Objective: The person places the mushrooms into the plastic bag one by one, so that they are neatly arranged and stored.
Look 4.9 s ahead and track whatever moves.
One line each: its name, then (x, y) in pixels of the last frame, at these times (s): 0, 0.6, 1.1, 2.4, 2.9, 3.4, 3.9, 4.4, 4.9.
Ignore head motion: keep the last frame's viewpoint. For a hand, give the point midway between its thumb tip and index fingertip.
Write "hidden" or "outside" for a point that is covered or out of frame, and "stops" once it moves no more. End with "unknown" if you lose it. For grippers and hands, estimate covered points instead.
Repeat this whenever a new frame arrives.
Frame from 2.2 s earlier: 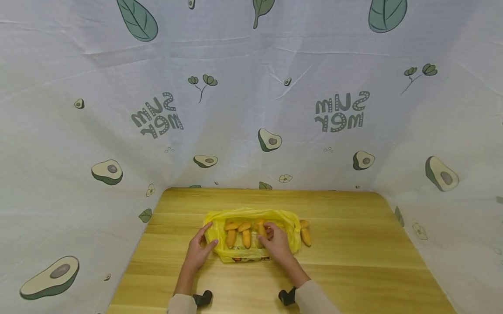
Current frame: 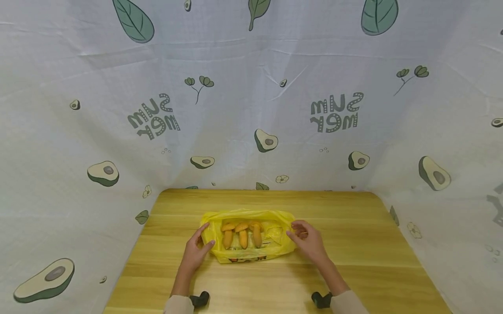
orange toy mushroom: (302, 233) (302, 233) (302, 232) (306, 230) (309, 228) (306, 223) (298, 221) (292, 220) (282, 222)
right hand: (299, 230) (314, 230) (315, 232) (316, 235) (319, 233) (315, 229) (307, 227) (300, 226) (291, 228)

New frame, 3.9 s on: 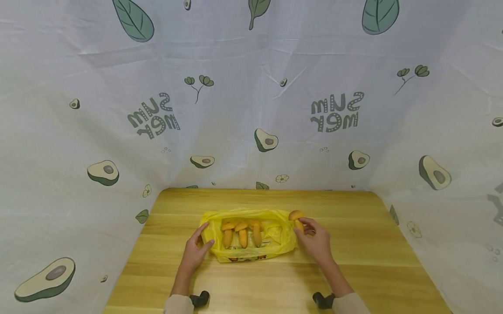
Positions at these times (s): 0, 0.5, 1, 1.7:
orange toy mushroom: (298, 221) (292, 220) (282, 221) (276, 226)
right hand: (307, 226) (300, 226) (291, 227) (284, 230)

